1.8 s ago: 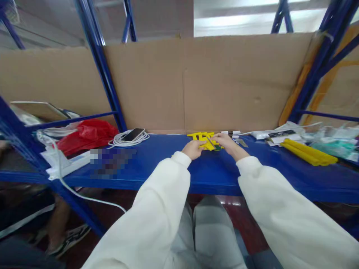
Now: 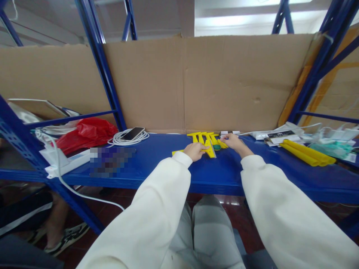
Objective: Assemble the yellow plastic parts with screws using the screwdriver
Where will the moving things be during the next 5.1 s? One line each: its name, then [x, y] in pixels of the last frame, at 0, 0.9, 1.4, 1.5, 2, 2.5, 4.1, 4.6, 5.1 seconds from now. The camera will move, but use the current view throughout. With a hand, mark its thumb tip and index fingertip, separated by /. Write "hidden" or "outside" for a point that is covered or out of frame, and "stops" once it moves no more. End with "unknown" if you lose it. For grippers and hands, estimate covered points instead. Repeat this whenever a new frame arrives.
left hand: [204, 152]/[208, 148] [205, 153]/[210, 149] [206, 150]/[210, 147] [205, 148]/[209, 144] [202, 146]/[206, 140] [202, 145]/[204, 136] [201, 146]/[201, 142] [201, 146]/[202, 143] [203, 147]/[205, 143]
right hand: [221, 140]/[220, 141] [210, 143]/[210, 145] [210, 138]/[211, 137] [212, 136]/[212, 134] [206, 143]/[208, 145] [204, 143]/[209, 145] [234, 144]/[235, 141] [230, 142]/[229, 141] [208, 142]/[208, 144]

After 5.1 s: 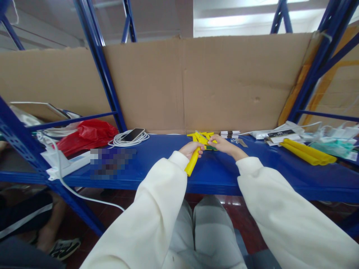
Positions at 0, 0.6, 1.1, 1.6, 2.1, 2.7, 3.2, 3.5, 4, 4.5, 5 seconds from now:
green and yellow screwdriver: [211, 149] [211, 149] [211, 149] [211, 148] [212, 146] [216, 138] [217, 132] [217, 133] [217, 133] stops
left hand: [203, 148]/[205, 144] [204, 147]/[205, 144] [204, 146]/[205, 142] [199, 143]/[197, 139] [197, 142]/[194, 139] [197, 143]/[193, 139] stops
right hand: [208, 142]/[208, 145] [208, 141]/[209, 144] [206, 139]/[208, 137] [211, 144]/[213, 142] [216, 148]/[216, 145] [218, 128]/[223, 130] [224, 123]/[226, 126] [224, 123]/[226, 126] [224, 123]/[228, 126] [222, 124]/[222, 128] [222, 124]/[224, 129]

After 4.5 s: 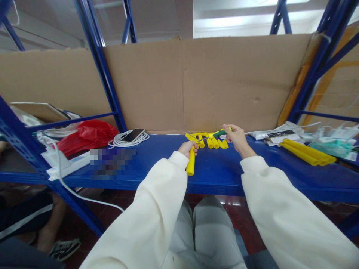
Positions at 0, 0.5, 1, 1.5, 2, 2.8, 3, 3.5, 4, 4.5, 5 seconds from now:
right hand: [222, 124]/[222, 129] [221, 125]/[224, 130] [220, 127]/[221, 126] [219, 127]/[220, 124] [220, 128]/[220, 123] [218, 127]/[224, 127] [218, 129]/[220, 124] [218, 126]/[223, 128] [216, 132]/[217, 125] [218, 131]/[221, 125] [218, 128]/[223, 128]

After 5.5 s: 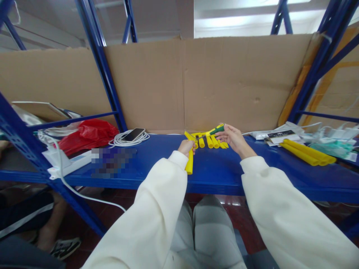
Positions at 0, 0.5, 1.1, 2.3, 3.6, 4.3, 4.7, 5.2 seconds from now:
right hand: [220, 123]/[219, 126] [219, 124]/[223, 128] [222, 123]/[221, 126] [222, 123]/[225, 127] [222, 124]/[225, 132] stops

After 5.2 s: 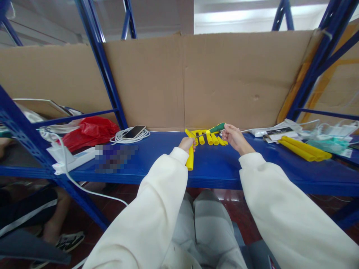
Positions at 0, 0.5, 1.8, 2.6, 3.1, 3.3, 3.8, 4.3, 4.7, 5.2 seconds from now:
yellow plastic scraper handle: [191, 151] [191, 150] [191, 150] [191, 149] [191, 149] [192, 149] [192, 149] [192, 149] [193, 148] [198, 141]
green and yellow screwdriver: [214, 130] [214, 131] [213, 132] [211, 144] stops
left hand: [196, 142]/[195, 139] [198, 141]/[195, 139] [196, 141]/[195, 139] [195, 141]/[195, 138] [195, 141]/[195, 138] [195, 141]/[194, 138] [196, 141]/[196, 137] [197, 141]/[196, 137] [197, 140]/[196, 134] [197, 143]/[206, 135]
right hand: [221, 122]/[224, 127] [221, 122]/[225, 129] [217, 125]/[222, 130] [215, 143]/[217, 143] [238, 140]/[236, 134] [234, 142]/[232, 138] [230, 140]/[229, 138] [231, 142]/[230, 140] [232, 135]/[230, 135] [227, 135]/[225, 135]

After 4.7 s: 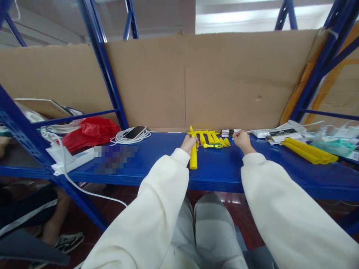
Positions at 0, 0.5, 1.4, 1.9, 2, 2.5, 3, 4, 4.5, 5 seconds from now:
yellow plastic scraper handle: [194, 149] [199, 142] [201, 140] [201, 140] [201, 140] [202, 138] [203, 137] [200, 138] [199, 145] [200, 147]
left hand: [198, 142]/[197, 135] [198, 144]/[207, 136] [199, 146]/[207, 138] [200, 146]/[207, 137] [200, 146]/[207, 138] [200, 144]/[207, 135] [201, 143]/[209, 134] [202, 140]/[204, 123] [205, 145]/[201, 130] [205, 147]/[203, 132]
right hand: [234, 137]/[232, 136] [228, 136]/[226, 137] [208, 141]/[209, 142] [209, 141]/[210, 142] [210, 141]/[210, 142] [212, 133]/[213, 131] [209, 135]/[213, 138] [237, 139]/[234, 135] [239, 144]/[236, 141] [237, 145]/[234, 143]

